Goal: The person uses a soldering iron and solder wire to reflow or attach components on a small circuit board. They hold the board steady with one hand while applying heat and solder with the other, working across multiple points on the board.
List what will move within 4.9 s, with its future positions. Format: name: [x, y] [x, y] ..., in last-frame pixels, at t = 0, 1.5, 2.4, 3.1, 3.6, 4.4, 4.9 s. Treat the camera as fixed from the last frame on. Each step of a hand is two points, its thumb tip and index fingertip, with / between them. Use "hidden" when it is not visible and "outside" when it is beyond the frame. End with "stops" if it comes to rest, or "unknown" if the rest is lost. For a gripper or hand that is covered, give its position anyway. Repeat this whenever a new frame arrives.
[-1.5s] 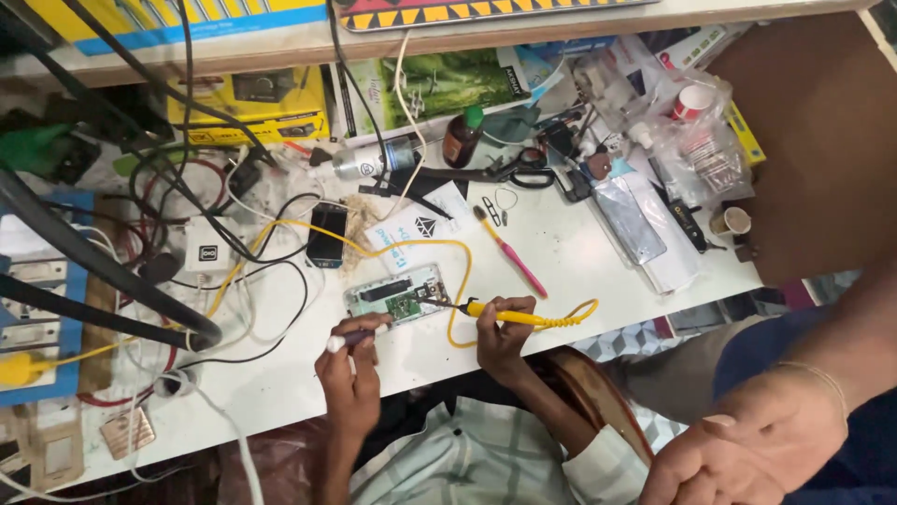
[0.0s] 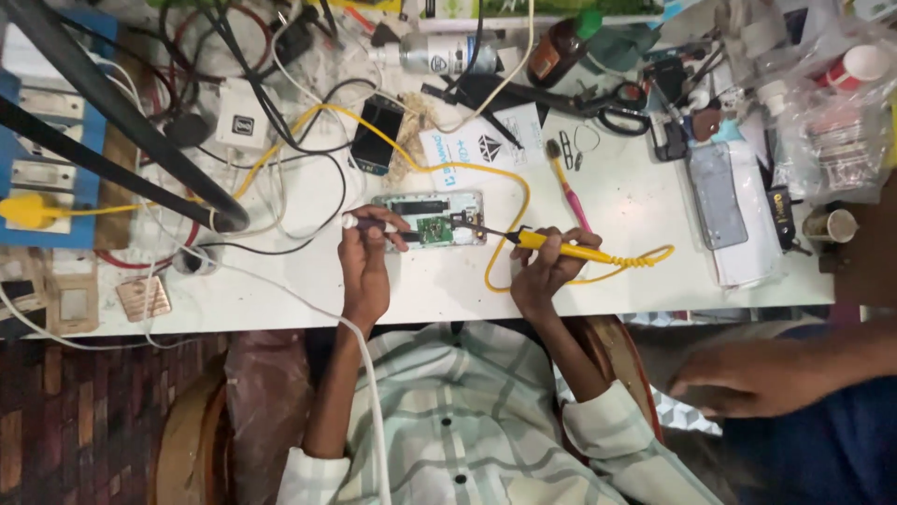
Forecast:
yellow soldering iron: [547, 244] [550, 244] [545, 243] [534, 242] [524, 223] [523, 227] [564, 256]
small screwdriver with white cap: [370, 224] [386, 226] [387, 231] [390, 229] [396, 236] stops
left hand: [374, 226]/[388, 218] [393, 228]/[404, 222] [393, 231]/[407, 221] [392, 233]/[403, 211] [396, 243]/[413, 216] [395, 238]/[413, 217] [387, 234]/[408, 216]
right hand: [556, 235]/[566, 237] [557, 233]/[568, 235] [555, 232]/[564, 236] [535, 232]/[548, 235] [496, 208]/[511, 206] [494, 215]/[510, 215] [572, 239]/[588, 239]

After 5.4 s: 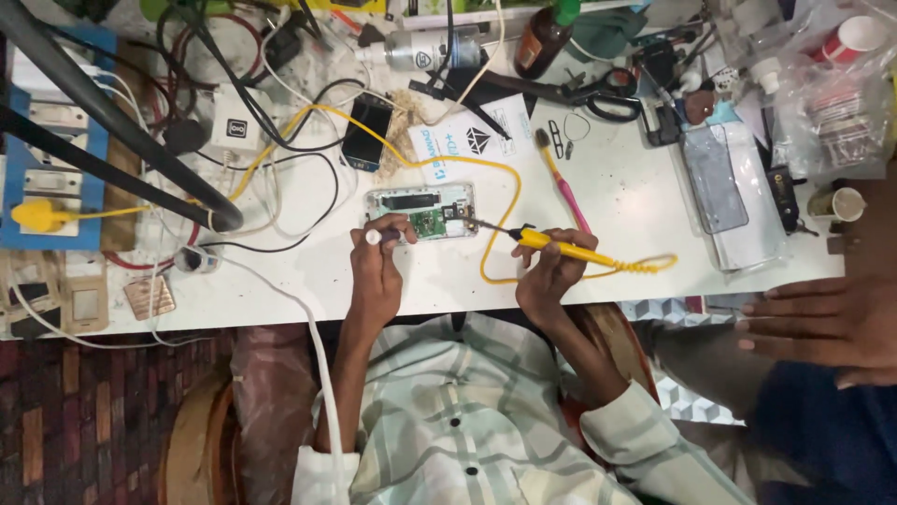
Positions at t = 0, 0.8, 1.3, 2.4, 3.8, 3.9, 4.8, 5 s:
small screwdriver with white cap: [384, 236] [384, 233] [386, 234] [390, 228] [537, 314] [533, 343] [401, 241] [397, 241]
left hand: [385, 231]/[402, 217] [390, 233]/[408, 220] [390, 236]/[408, 220] [391, 232]/[410, 226] [550, 315]/[560, 309] [544, 339]/[550, 341] [403, 245]/[417, 233] [400, 241]/[414, 230]
right hand: [554, 240]/[555, 233] [562, 235]/[563, 235] [566, 235]/[566, 236] [557, 233]/[557, 235] [533, 246]/[537, 237] [529, 255]/[535, 236] [539, 243]/[539, 246] [544, 242]/[543, 249]

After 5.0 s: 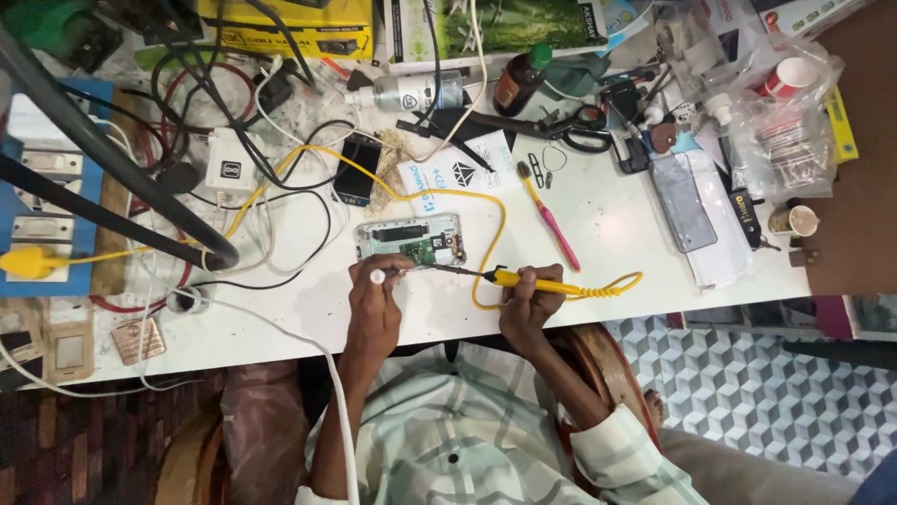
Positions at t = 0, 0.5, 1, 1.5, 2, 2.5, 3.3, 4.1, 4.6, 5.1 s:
yellow soldering iron: [523, 282] [526, 271] [532, 275] [533, 274] [515, 256] [489, 218] [483, 204] [499, 246] [517, 251] [537, 277]
right hand: [527, 271]/[527, 278] [530, 265]/[527, 265] [541, 268]/[535, 269] [542, 267]/[538, 267] [507, 244]/[512, 251] [451, 216]/[470, 225] [450, 223]/[468, 228] [467, 248]/[468, 218] [498, 227]/[504, 242] [558, 271]/[547, 272]

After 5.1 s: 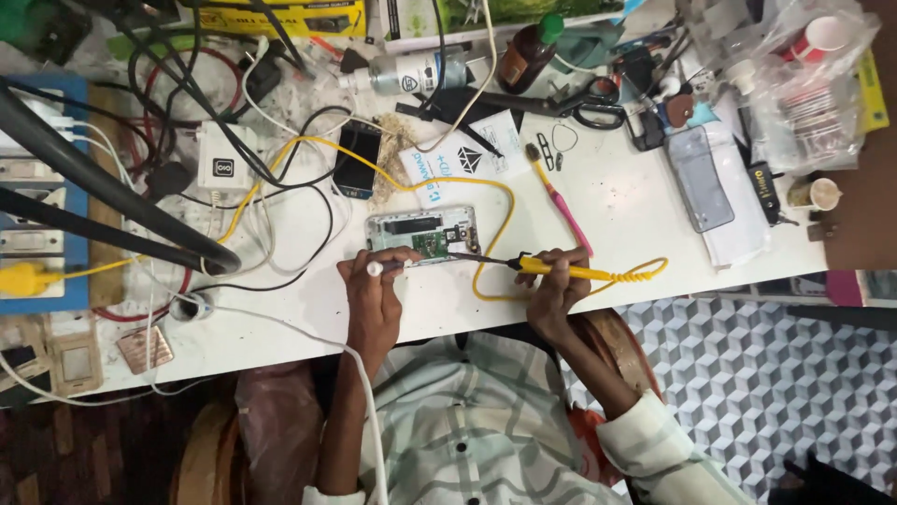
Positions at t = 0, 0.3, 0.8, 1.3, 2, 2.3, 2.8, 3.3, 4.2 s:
yellow soldering iron: [544, 268] [548, 260] [533, 257] [527, 263] stops
small screwdriver with white cap: [387, 267] [383, 268] [386, 271] [386, 275] [399, 283] [399, 278] [387, 274] stops
right hand: [565, 262]/[554, 262] [565, 256]/[554, 256] [551, 252]/[540, 253] [537, 258]/[527, 258] [535, 256]/[528, 259] [533, 256]/[526, 260] [520, 259]/[523, 262] [519, 246]/[519, 252] [535, 259]/[532, 260]

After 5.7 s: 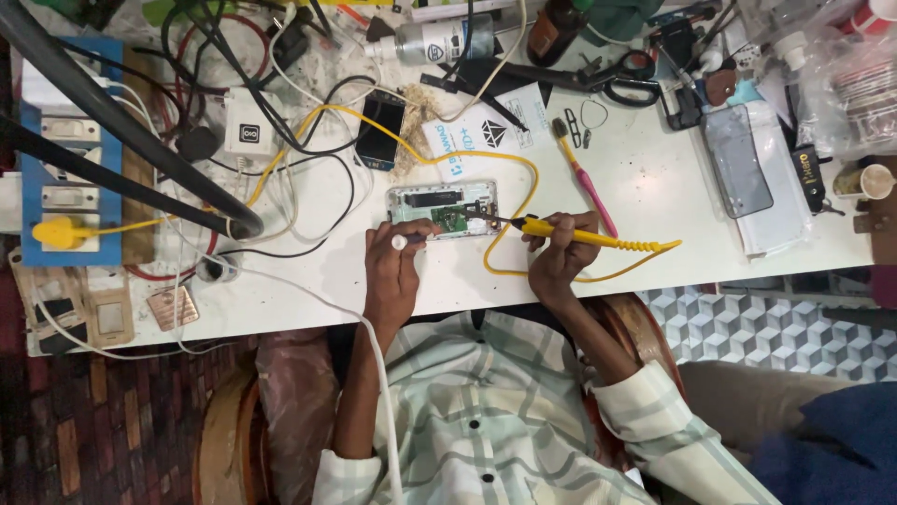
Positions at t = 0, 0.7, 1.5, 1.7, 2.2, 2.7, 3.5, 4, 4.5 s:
yellow soldering iron: [549, 230] [550, 231] [524, 201] [526, 187] [531, 171] [513, 162] [532, 196] [538, 220] [533, 221]
small screwdriver with white cap: [409, 240] [409, 238] [411, 238] [412, 236] [413, 236] [414, 238] [406, 214] [402, 236] [401, 234]
left hand: [414, 237]/[426, 243] [412, 235]/[429, 234] [412, 239]/[433, 234] [412, 237]/[425, 241] [414, 236]/[430, 231] [412, 239]/[430, 235] [405, 224]/[422, 213] [404, 231]/[418, 226] [406, 236]/[420, 230]
right hand: [567, 220]/[560, 224] [569, 220]/[560, 223] [480, 190]/[493, 203] [496, 179]/[512, 195] [512, 157]/[526, 175] [477, 172]/[494, 183] [499, 187]/[515, 197] [511, 205]/[522, 212] [511, 210]/[520, 218]

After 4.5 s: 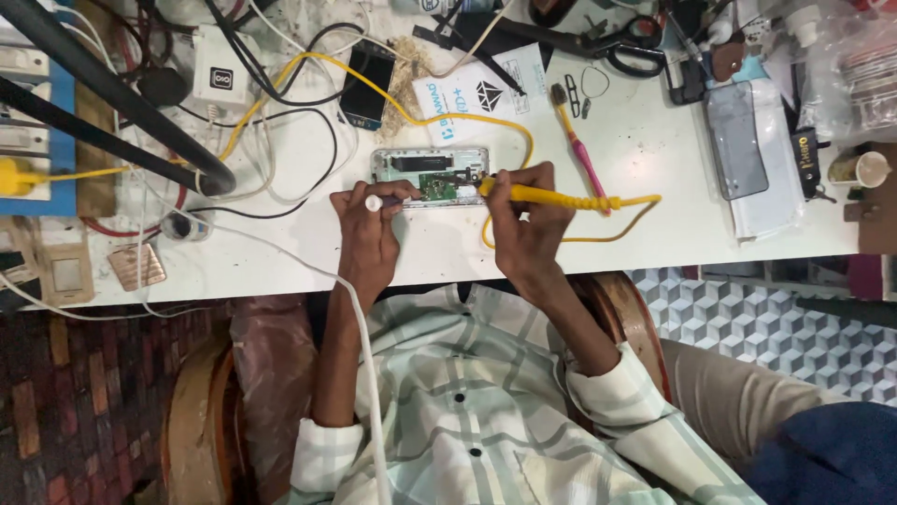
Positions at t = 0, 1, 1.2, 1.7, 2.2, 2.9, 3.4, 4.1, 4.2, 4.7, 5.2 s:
yellow soldering iron: [524, 194] [532, 214] [532, 216] [526, 204] [486, 160] [544, 213] [546, 201] [543, 210] [543, 210] [538, 215] [529, 183]
right hand: [502, 181]/[511, 190] [537, 205]/[535, 209] [538, 203]/[535, 207] [521, 193]/[526, 204] [439, 168]/[439, 168] [545, 207]/[542, 202] [558, 191]/[546, 195] [557, 198]/[550, 205] [555, 199]/[548, 206] [543, 200]/[535, 211] [506, 162]/[517, 180]

